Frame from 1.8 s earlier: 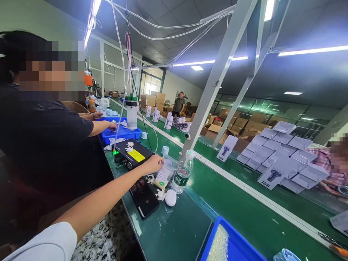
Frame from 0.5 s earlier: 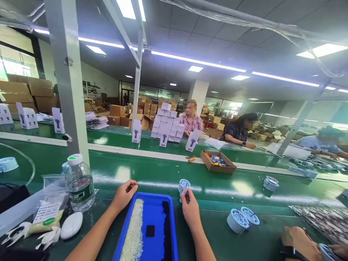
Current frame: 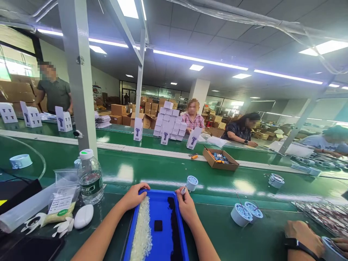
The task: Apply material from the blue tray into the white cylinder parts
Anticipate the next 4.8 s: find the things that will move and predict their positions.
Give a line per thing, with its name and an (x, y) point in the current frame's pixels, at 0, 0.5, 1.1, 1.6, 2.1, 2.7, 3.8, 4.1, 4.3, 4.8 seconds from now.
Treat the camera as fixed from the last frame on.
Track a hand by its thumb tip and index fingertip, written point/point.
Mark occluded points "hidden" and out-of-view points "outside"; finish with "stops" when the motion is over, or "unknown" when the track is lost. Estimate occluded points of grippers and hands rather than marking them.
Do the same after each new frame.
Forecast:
white applicator pen: (183, 191) (182, 193) (178, 197) (177, 195) (177, 196) (177, 194) (185, 189) (187, 189) stops
left hand: (146, 194)/(150, 192) (148, 199)/(151, 196) (146, 202)/(151, 197) (147, 199)/(151, 195) (146, 199)/(150, 196) (146, 198)/(149, 196) (149, 195)/(150, 196) (149, 189)/(149, 196) (149, 187)/(149, 195) (147, 185)/(148, 195)
right hand: (179, 191)/(178, 195) (176, 194)/(178, 200) (173, 198)/(174, 203) (194, 192)/(196, 194) (185, 185)/(185, 189) (173, 195)/(175, 201) (180, 189)/(179, 190) (182, 189)/(182, 193) stops

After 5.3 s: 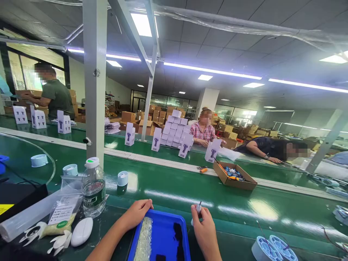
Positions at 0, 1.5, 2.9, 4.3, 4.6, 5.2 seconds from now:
white applicator pen: (197, 210) (197, 206) (200, 210) (168, 226) (169, 226) (180, 222)
pale blue-white cylinder part: (123, 178) (134, 179) (140, 194) (139, 197) stops
left hand: (152, 199)/(152, 211) (135, 185)/(137, 177) (138, 184)/(134, 189) (140, 188)/(135, 192) stops
right hand: (193, 206)/(190, 213) (194, 204)/(192, 201) (194, 208)/(192, 209) (167, 225)/(167, 224) (168, 224)/(168, 225) (176, 218)/(177, 226)

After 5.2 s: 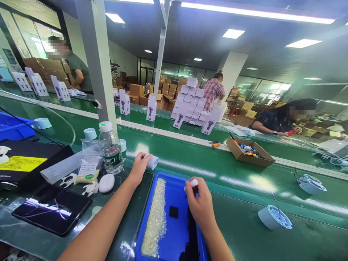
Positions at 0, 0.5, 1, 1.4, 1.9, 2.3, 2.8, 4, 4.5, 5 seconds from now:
white applicator pen: (192, 184) (196, 184) (191, 190) (189, 183) (189, 181) (187, 180) (188, 178) (195, 177) (182, 181) (181, 181)
pale blue-white cylinder part: (152, 162) (153, 160) (156, 158) (162, 162) (167, 166) (168, 166) (191, 160) (170, 154) (190, 162) (190, 162)
pale blue-white cylinder part: (122, 146) (122, 146) (122, 146) (122, 146) (122, 146) (122, 146) (122, 146) (122, 146) (155, 149) (156, 145)
left hand: (153, 154)/(148, 157) (153, 154)/(148, 157) (154, 149)/(152, 154) (161, 153)/(158, 159) (166, 158)/(162, 164) (169, 159)/(163, 165) (191, 143)/(182, 155) (173, 158)/(174, 152) (154, 156)/(157, 150) (158, 152)/(159, 147)
right hand: (188, 181)/(189, 187) (193, 179)/(195, 187) (188, 186)/(189, 191) (191, 183)/(188, 180) (189, 182)/(187, 177) (186, 181)/(182, 176) (189, 180)/(177, 175) (194, 175)/(193, 177) (183, 180)/(180, 180) (182, 180)/(180, 180)

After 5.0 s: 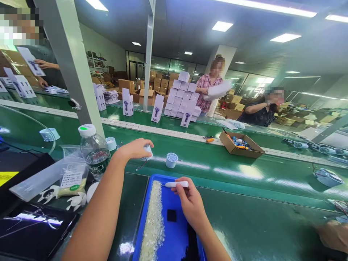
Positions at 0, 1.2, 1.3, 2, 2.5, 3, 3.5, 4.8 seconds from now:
white applicator pen: (177, 184) (185, 188) (185, 190) (192, 180) (195, 177) (180, 194) (181, 195) (199, 178)
pale blue-white cylinder part: (147, 152) (162, 142) (163, 141) (180, 154) (186, 156) (174, 150) (171, 151) (191, 155)
left hand: (151, 155)/(152, 149) (166, 135)/(161, 137) (166, 134)/(163, 137) (179, 145)/(174, 149) (184, 149)/(179, 152) (173, 138)/(166, 143) (172, 139)/(166, 143) (186, 148)/(179, 152)
right hand: (178, 184)/(176, 183) (182, 186)/(183, 192) (182, 188)/(183, 194) (191, 182)/(189, 176) (194, 181)/(191, 173) (181, 187)/(178, 189) (179, 189)/(178, 193) (202, 179)/(198, 174)

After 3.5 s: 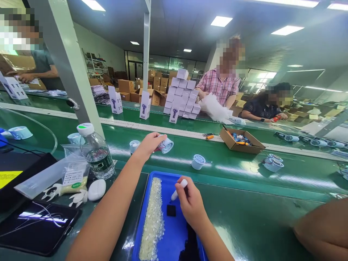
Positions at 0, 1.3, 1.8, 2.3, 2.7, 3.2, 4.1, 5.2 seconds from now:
white applicator pen: (179, 189) (197, 173) (189, 172) (188, 174) (187, 168) (190, 179) (187, 181) (191, 179)
pale blue-white cylinder part: (166, 145) (186, 147) (196, 140) (211, 143) (184, 143) (170, 154) (179, 156) (179, 156)
pale blue-white cylinder part: (135, 146) (135, 146) (135, 146) (135, 146) (135, 146) (135, 146) hidden (147, 129)
left hand: (169, 135)/(163, 140) (183, 143)/(177, 148) (186, 141)/(178, 147) (187, 140)/(177, 152) (191, 147)/(179, 145) (175, 160)/(175, 151) unknown
right hand: (177, 183)/(176, 188) (199, 174)/(196, 169) (188, 174)/(181, 171) (187, 177)/(177, 173) (187, 175)/(182, 170) (187, 176)/(189, 176) (182, 179)/(182, 182) (188, 174)/(189, 179)

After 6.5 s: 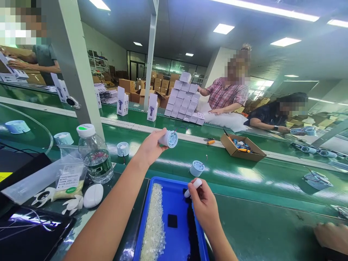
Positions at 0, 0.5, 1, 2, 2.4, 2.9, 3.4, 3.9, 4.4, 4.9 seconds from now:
white applicator pen: (193, 188) (195, 188) (196, 190) (204, 180) (203, 181) (189, 179) (193, 177) (193, 181) (180, 186) (178, 187)
pale blue-white cylinder part: (169, 138) (172, 139) (174, 140) (192, 155) (194, 156) (206, 162) (204, 159) (178, 156) (176, 164) (176, 164)
pale blue-white cylinder part: (123, 149) (123, 149) (123, 149) (123, 149) (123, 149) (123, 149) (123, 149) (123, 149) (160, 151) (157, 147)
left hand: (167, 128)/(169, 130) (168, 130)/(169, 132) (170, 131)/(170, 133) (191, 148)/(183, 153) (193, 149)/(184, 153) (194, 144)/(185, 158) (200, 152)/(191, 158) (178, 162)/(174, 152) (164, 152)/(162, 150) (158, 147)/(152, 147)
right hand: (190, 184)/(190, 187) (194, 182)/(193, 184) (197, 183)/(195, 186) (206, 182)/(201, 176) (206, 182)/(201, 176) (189, 187)/(180, 187) (195, 182)/(184, 182) (196, 183)/(196, 185) (183, 186)/(179, 184) (182, 186)/(177, 186)

